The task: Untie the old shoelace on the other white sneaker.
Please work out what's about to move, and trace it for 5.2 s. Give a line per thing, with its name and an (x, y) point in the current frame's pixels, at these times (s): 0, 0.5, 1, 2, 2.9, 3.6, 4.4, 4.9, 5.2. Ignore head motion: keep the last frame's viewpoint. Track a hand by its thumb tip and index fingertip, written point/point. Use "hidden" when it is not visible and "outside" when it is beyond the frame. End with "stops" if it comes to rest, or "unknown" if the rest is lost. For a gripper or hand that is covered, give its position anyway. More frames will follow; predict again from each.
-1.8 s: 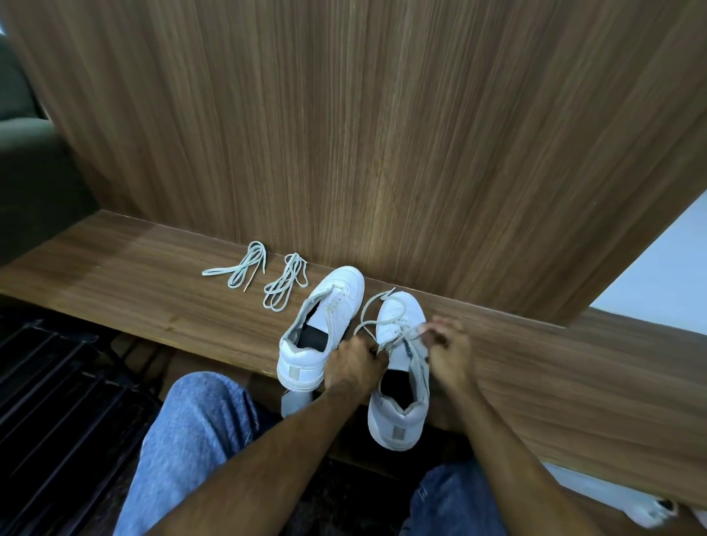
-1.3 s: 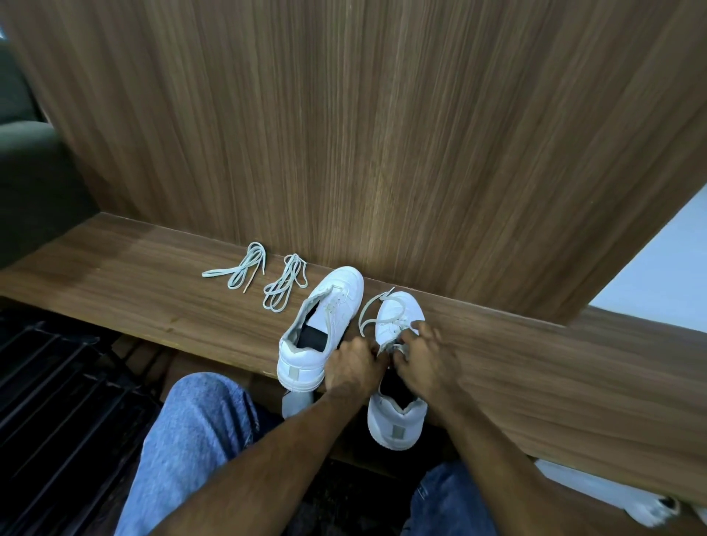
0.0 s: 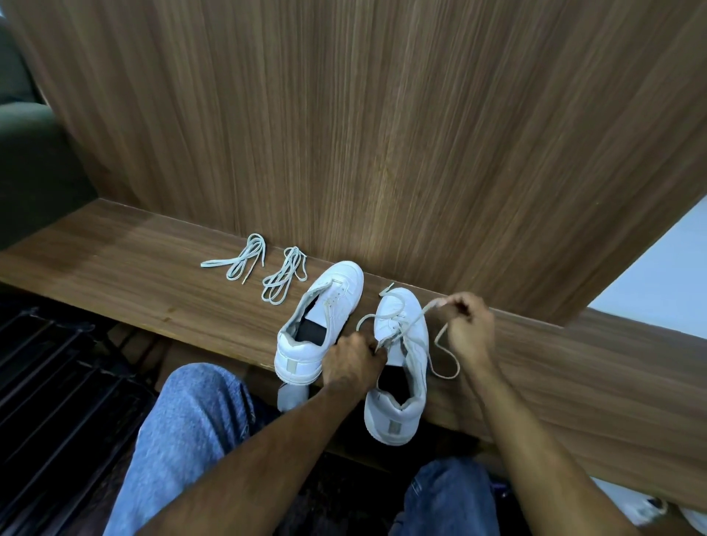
old white shoelace: (414, 322) (403, 326) (397, 327) (405, 329) (412, 335) (406, 331) (386, 318) stops
left hand: (384, 346)/(368, 350) (384, 346)/(367, 354) (369, 347)/(366, 359) (390, 313)/(389, 302) (408, 329)/(407, 316) (404, 313)/(404, 315) (381, 241)/(377, 238) (384, 336)/(375, 346) (382, 342)/(370, 344)
right hand: (441, 303)/(440, 307) (401, 351)/(411, 337) (423, 354)/(420, 355) (420, 355)/(415, 362) (420, 352)/(417, 361) (422, 355)/(416, 361) (420, 354)/(417, 363) (421, 359)/(413, 360) (405, 352)/(395, 326)

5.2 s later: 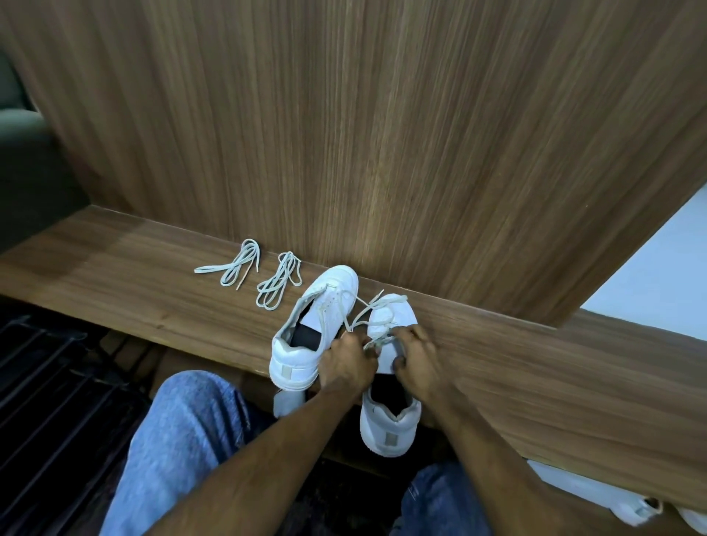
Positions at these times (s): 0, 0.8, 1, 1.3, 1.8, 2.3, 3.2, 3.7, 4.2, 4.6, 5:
old white shoelace: (380, 324) (381, 326) (385, 327) (408, 325) (391, 327) (393, 329) (393, 329) (393, 329) (417, 338) (410, 338) (407, 332)
left hand: (378, 346)/(367, 348) (377, 346)/(367, 346) (376, 348)/(368, 346) (376, 347)/(365, 348) (376, 349)/(366, 347) (376, 347)/(364, 349) (376, 347)/(365, 351) (365, 350)/(372, 330) (393, 318)/(388, 316) (395, 320)/(395, 307) (387, 295)/(390, 300)
right hand: (401, 356)/(391, 330) (390, 345)/(388, 336) (394, 332)/(389, 335) (450, 311)/(451, 296) (408, 324)/(401, 325) (396, 345)/(397, 333) (395, 352)/(407, 338) (420, 362)/(415, 355) (419, 361)/(413, 359) stops

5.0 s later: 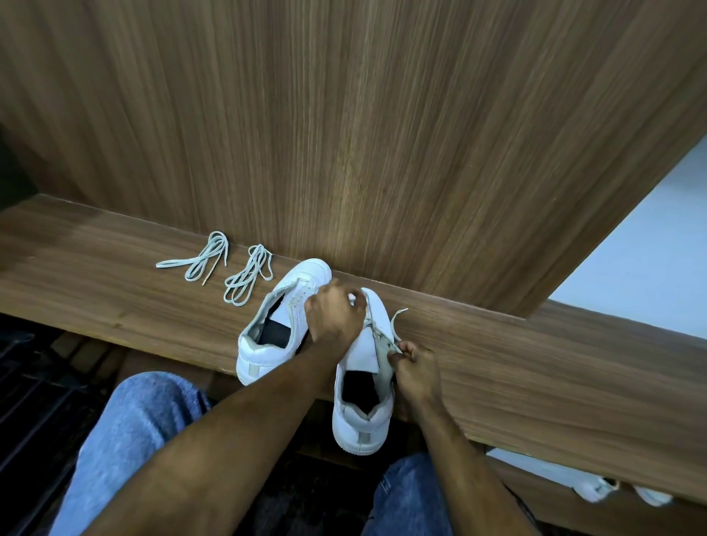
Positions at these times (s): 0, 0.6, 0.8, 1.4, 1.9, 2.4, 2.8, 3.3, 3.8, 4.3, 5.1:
old white shoelace: (378, 326) (379, 326) (376, 324) (372, 325) (350, 306) (347, 312) (346, 313) (357, 317) (347, 315) (383, 314) (395, 304)
left hand: (358, 289)/(361, 294) (367, 323)/(363, 306) (365, 297)/(363, 291) (364, 320)/(361, 306) (346, 227)/(344, 226) (349, 335)/(347, 331) stops
right hand: (389, 355)/(384, 354) (390, 356)/(386, 358) (391, 356)/(386, 359) (390, 355)/(384, 353) (390, 356)/(383, 354) (390, 360)/(385, 360) (371, 344)/(369, 325) (406, 322)/(399, 319) (361, 335)/(360, 334) (422, 292)/(428, 275) (428, 283)/(422, 276)

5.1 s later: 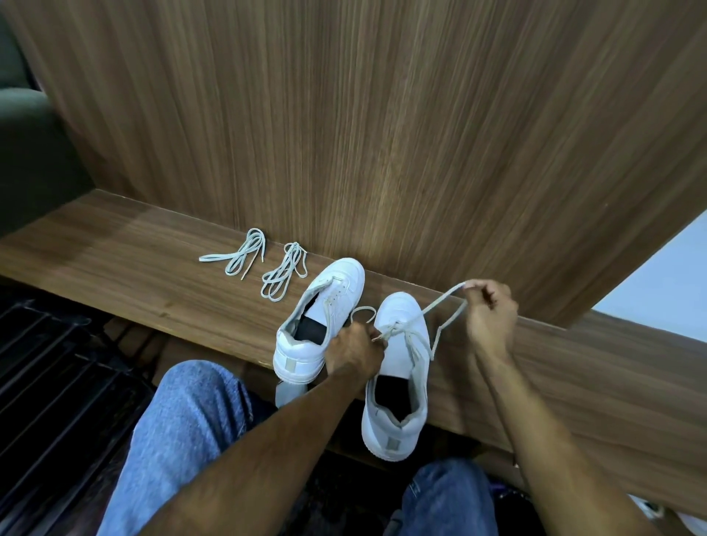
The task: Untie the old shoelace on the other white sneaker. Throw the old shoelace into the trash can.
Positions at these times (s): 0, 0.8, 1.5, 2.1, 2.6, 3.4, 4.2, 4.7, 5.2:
white sneaker: (397, 377) (396, 377) (397, 376) (397, 376) (397, 376) (396, 375) (397, 376) (404, 358) (414, 348)
old white shoelace: (432, 308) (431, 304) (412, 326) (418, 331) (430, 329) (416, 331) (417, 330) (466, 319) (584, 380)
left hand: (385, 337)/(379, 334) (383, 337)/(375, 335) (386, 339)/(381, 336) (386, 339)/(378, 338) (387, 340)/(379, 337) (388, 339)/(382, 335) (386, 340)/(377, 341) (391, 317)/(380, 323) (576, 417)/(575, 380)
right hand: (467, 288)/(461, 281) (466, 293)/(460, 290) (424, 320)/(424, 331) (426, 319)/(415, 327) (431, 301)/(432, 317) (419, 335)/(418, 334) (422, 336)/(423, 344) (453, 319)/(451, 325) (565, 356)/(558, 355)

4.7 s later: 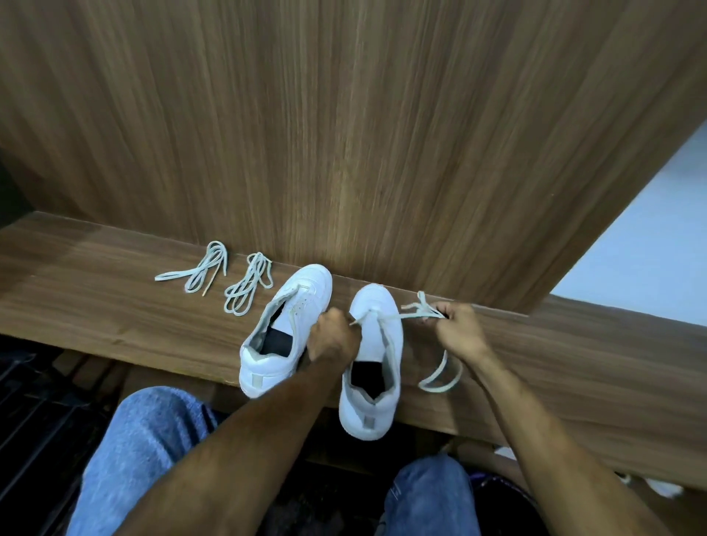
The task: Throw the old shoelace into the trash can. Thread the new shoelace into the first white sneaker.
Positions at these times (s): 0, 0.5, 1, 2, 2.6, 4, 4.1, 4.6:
white sneaker: (372, 361) (381, 349) (381, 349) (381, 349) (366, 357) (410, 360) (428, 363) (433, 369)
old white shoelace: (429, 316) (540, 365) (640, 462) outside hidden hidden hidden hidden
new white shoelace: (249, 283) (249, 283) (249, 283) (249, 283) (249, 283) (319, 244) (349, 245) (354, 348)
left hand: (357, 321)/(347, 328) (537, 400)/(534, 365) (582, 447)/(564, 457) (541, 436)/(541, 428) (311, 281)/(321, 280) (321, 243)/(320, 251) (348, 237)/(349, 244) (371, 286)/(368, 292)
right hand: (417, 317)/(416, 323) (522, 343)/(516, 343) (631, 451)/(625, 445) (561, 501)/(555, 499) (343, 330)/(342, 315) (380, 365)/(384, 364) (393, 365)/(400, 367) (369, 295)/(372, 271)

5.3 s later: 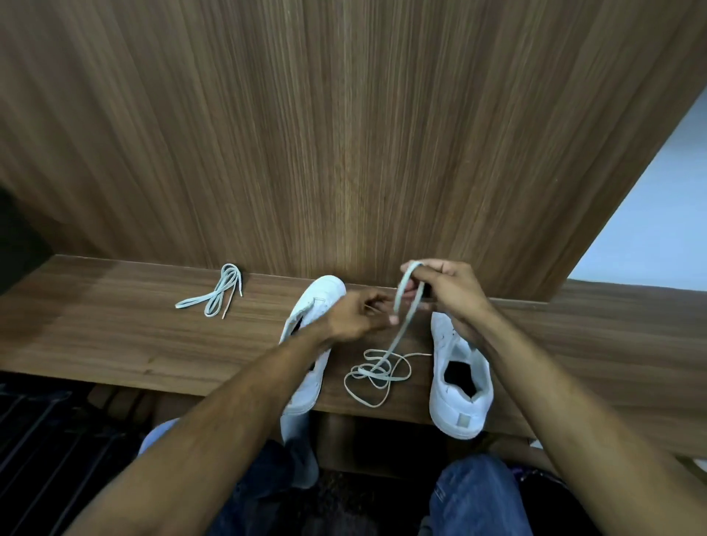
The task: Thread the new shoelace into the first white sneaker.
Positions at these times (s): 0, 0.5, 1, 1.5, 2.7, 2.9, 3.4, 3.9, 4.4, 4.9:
new white shoelace: (387, 351) (389, 274) (384, 346) (401, 347) (396, 341) (396, 344) (404, 337) (404, 335) (383, 347) (390, 349)
left hand: (392, 322)/(392, 310) (336, 274)/(337, 292) (382, 295)/(371, 306) (370, 281)/(364, 298) (357, 303)/(363, 318) (350, 307)/(355, 323) (342, 311)/(347, 326) (333, 319)/(336, 334) (340, 319)/(332, 333) (320, 335)/(316, 310)
right hand: (411, 268)/(400, 272) (501, 231)/(495, 245) (393, 298)/(395, 313) (403, 298)/(400, 275) (391, 317)/(389, 299) (388, 311)/(387, 320) (411, 321)/(413, 305) (425, 324)/(417, 328) (378, 330)/(370, 341) (391, 338)/(378, 338)

